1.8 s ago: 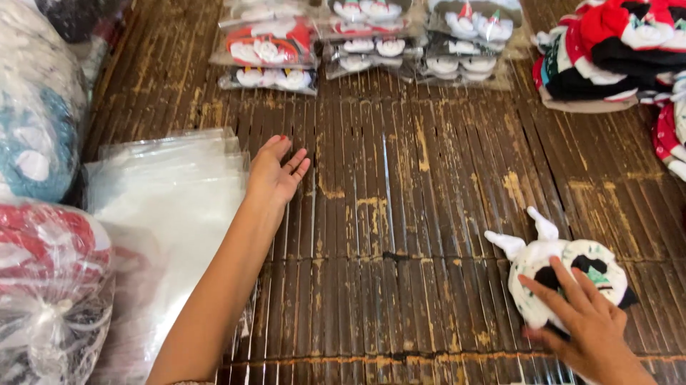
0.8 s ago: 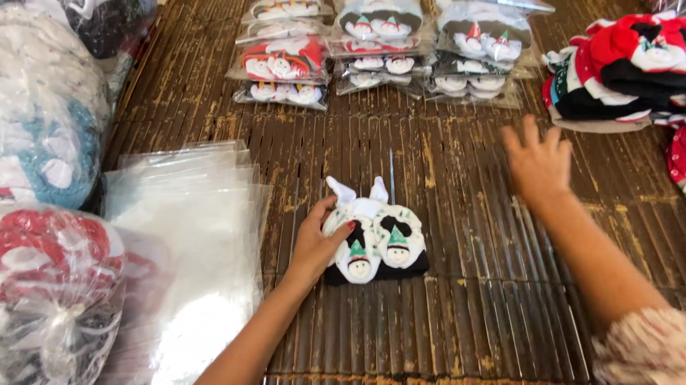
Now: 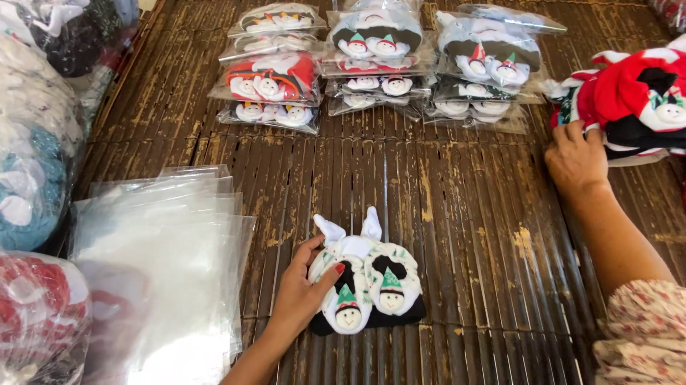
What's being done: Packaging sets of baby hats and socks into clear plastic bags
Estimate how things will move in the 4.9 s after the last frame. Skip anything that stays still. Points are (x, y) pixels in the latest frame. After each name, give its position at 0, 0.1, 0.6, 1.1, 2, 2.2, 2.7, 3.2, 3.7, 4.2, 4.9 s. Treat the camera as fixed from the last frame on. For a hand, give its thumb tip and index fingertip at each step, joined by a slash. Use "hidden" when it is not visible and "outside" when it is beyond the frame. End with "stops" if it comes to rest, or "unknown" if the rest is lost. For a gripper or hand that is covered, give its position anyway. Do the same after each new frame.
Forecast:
white baby hat with ears and black brim: (366, 280) (364, 276) (359, 250) (367, 250) (385, 253) (386, 252) (386, 250) (386, 250) (390, 252) (392, 249) (394, 246)
white baby sock with snowman face: (346, 295) (345, 291) (342, 260) (352, 259) (367, 262) (365, 258) (368, 256) (362, 254) (368, 262) stops
white baby sock with snowman face: (391, 280) (391, 280) (391, 280) (391, 280) (408, 272) (422, 248) (445, 255) (452, 269) stops
stack of red and black baby hats with socks: (627, 105) (626, 111) (617, 214) (605, 238) stops
left hand: (341, 272)/(328, 238) (340, 267)/(326, 235) (339, 236)/(321, 210) (344, 231)/(330, 207) (340, 233)/(323, 199) (343, 241)/(326, 204) (343, 238)/(331, 206) (332, 232)/(329, 201) (358, 211)/(351, 225) (373, 215)/(360, 202) (353, 214)/(355, 171)
right hand: (556, 150)/(563, 147) (552, 159)/(558, 156) (519, 241)/(523, 240) (503, 273)/(489, 250) (418, 232)/(426, 226) (448, 214)/(448, 210) (452, 223)/(452, 213) (379, 277)/(360, 263) (413, 218)/(417, 224) (405, 195)/(415, 196) (407, 197)/(409, 183)

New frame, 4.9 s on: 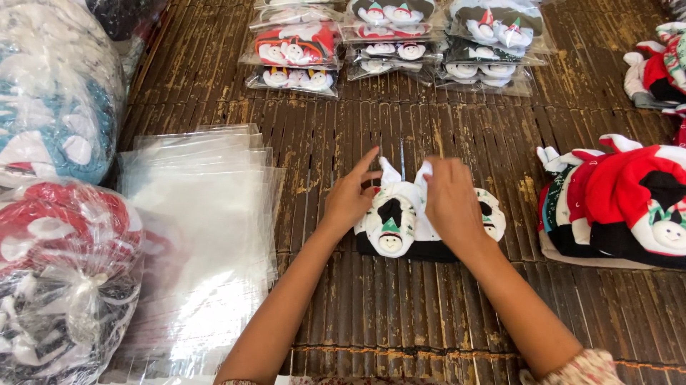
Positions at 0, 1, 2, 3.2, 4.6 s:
white baby sock with snowman face: (390, 226) (443, 189) (391, 247) stops
white baby sock with snowman face: (489, 216) (489, 216) (489, 216) (489, 216) (467, 215)
left hand: (371, 190)/(376, 148) (387, 240)/(388, 237) (370, 234)/(381, 218) (369, 242)/(375, 224) (381, 234)/(382, 230)
right hand: (426, 173)/(428, 161) (460, 191)/(460, 184) (394, 262)/(391, 241) (397, 246)/(399, 237) (476, 211)/(463, 207)

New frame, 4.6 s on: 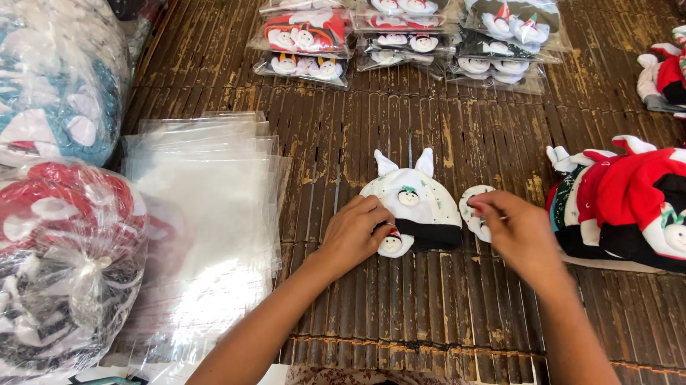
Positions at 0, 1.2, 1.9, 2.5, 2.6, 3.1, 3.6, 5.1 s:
white baby sock with snowman face: (478, 211) (429, 228) (428, 241) (439, 245) (439, 245) (435, 247) (434, 243) hidden
left hand: (388, 228)/(389, 224) (411, 219)/(415, 214) (422, 225)/(422, 222) (419, 237)/(430, 217) (419, 237)/(429, 218) (419, 237)/(424, 222) (419, 236)/(422, 228) (368, 234)/(372, 233)
right hand: (484, 209)/(472, 204) (436, 248)/(423, 235) (427, 263)/(428, 235) (461, 232)/(454, 227) (460, 236)/(457, 231) (444, 246)/(446, 244) (447, 234)/(450, 234) (401, 233)/(405, 223)

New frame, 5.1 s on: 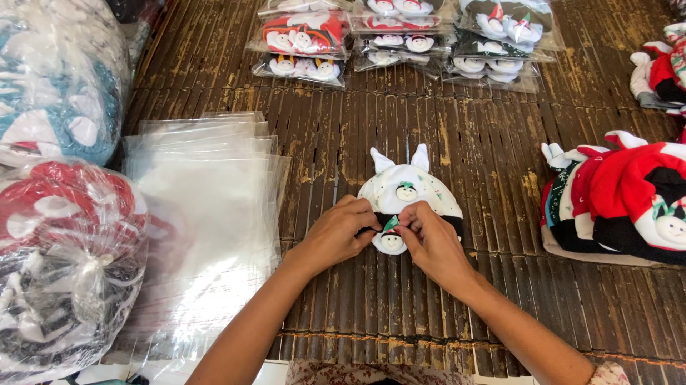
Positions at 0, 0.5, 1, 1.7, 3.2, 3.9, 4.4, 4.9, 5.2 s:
white baby hat with ears and black brim: (408, 199) (406, 199) (405, 200) (404, 201) (408, 200) (416, 210) (426, 270) (406, 257) (412, 253)
white baby sock with snowman face: (390, 240) (389, 241) (389, 241) (389, 241) (388, 241) (398, 253) (429, 327) (409, 295) (405, 295)
white baby sock with snowman face: hidden (434, 244) (434, 244) (434, 244) (433, 245) (446, 255) (475, 306) (444, 295) hidden
clear plastic bag: hidden hidden hidden (197, 252) (373, 149) (371, 154) (365, 177) (374, 182) (368, 179)
left hand: (367, 233)/(371, 233) (369, 235)/(373, 234) (360, 237)/(368, 236) (216, 225)/(216, 224) (380, 178)/(373, 173) (380, 189)/(385, 181) (401, 227)/(398, 228) (394, 214)/(399, 222) (388, 206)/(394, 212)
right hand: (400, 232)/(404, 222) (453, 218)/(448, 212) (452, 214)/(448, 212) (456, 217)/(451, 207) (425, 203)/(447, 210) (411, 214)/(422, 195) (448, 270)/(439, 224) (404, 251)/(405, 221) (396, 260)/(383, 230)

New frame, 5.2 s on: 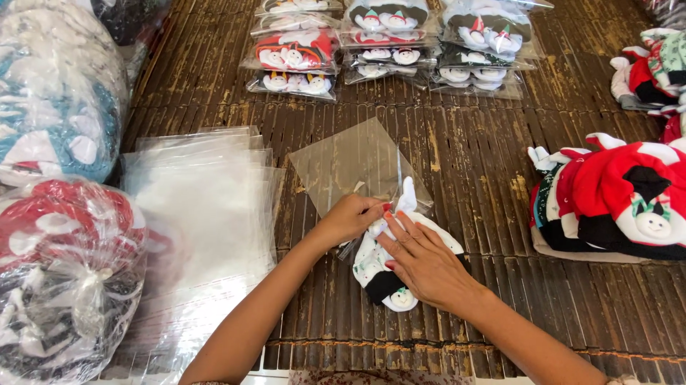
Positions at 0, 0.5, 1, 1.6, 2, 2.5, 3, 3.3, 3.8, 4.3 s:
white baby hat with ears and black brim: (405, 255) (409, 259) (418, 258) (411, 251) (404, 246) (413, 242) (412, 242) (400, 234) (397, 226) (390, 217)
white baby sock with snowman face: (400, 296) (398, 297) (397, 297) (395, 292) (398, 293) (397, 293) (403, 291) (406, 285) (405, 276) (404, 266)
white baby sock with snowman face: hidden hidden hidden (436, 289) (435, 288) (444, 285) (440, 267) (437, 261) (435, 258) (434, 241)
clear plastic bag: (360, 184) (360, 180) (370, 181) (367, 185) (369, 184) (370, 181) (369, 184) (360, 186) (377, 201) (370, 192)
left hand: (381, 209)/(387, 215) (402, 215)/(412, 198) (409, 226)/(413, 211) (409, 226)/(414, 209) (402, 227)/(408, 200) (400, 248)/(400, 215) (399, 244)/(406, 211) (402, 241)/(412, 209) (425, 254)/(441, 223) (418, 248)/(438, 223)
right hand: (390, 262)/(375, 232) (382, 252)/(385, 242) (378, 255)/(381, 221) (382, 258)/(374, 233) (433, 254)/(422, 246) (436, 259)/(446, 242) (417, 260)/(423, 245) (418, 241)/(423, 228) (428, 242)/(426, 237) (444, 249)/(445, 233)

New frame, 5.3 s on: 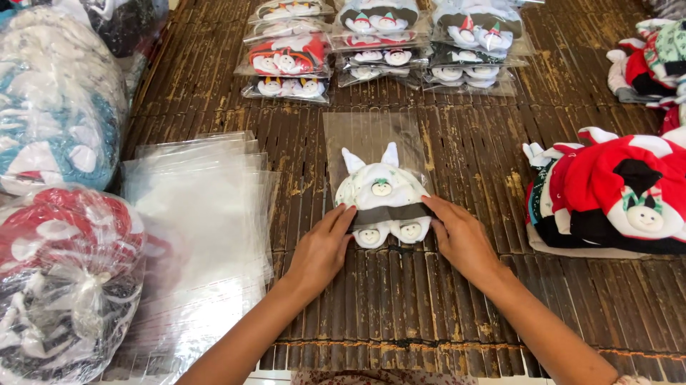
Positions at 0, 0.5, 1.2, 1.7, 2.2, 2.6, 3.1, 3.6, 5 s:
white baby hat with ears and black brim: (382, 195) (381, 180) (385, 194) (379, 176) (375, 160) (374, 159) (374, 159) (374, 159) (379, 163)
white baby sock with snowman face: (370, 234) (368, 217) (376, 236) (362, 212) (358, 193) (365, 193) (365, 193) (365, 193) (362, 198)
white baby sock with snowman face: (409, 229) (406, 216) (413, 231) (415, 205) (407, 187) (403, 187) (403, 187) (408, 187) (419, 186)
clear plastic bag: (378, 176) (379, 164) (385, 189) (382, 187) (378, 183) (380, 181) (381, 187) stops
left hand: (345, 235)/(353, 208) (344, 213)/(343, 207) (366, 243)/(376, 213) (361, 243)/(379, 218) (359, 243)/(379, 217) (365, 259)/(377, 227) (360, 245)/(351, 203) (363, 182)/(361, 164) (353, 186)/(354, 163)
right hand: (437, 224)/(424, 201) (429, 213)/(426, 201) (406, 302)/(387, 270) (371, 229)/(367, 187) (365, 204)/(363, 168) (385, 254)/(388, 214) (444, 214)/(432, 220) (409, 196)/(406, 186) (376, 196)/(381, 192)

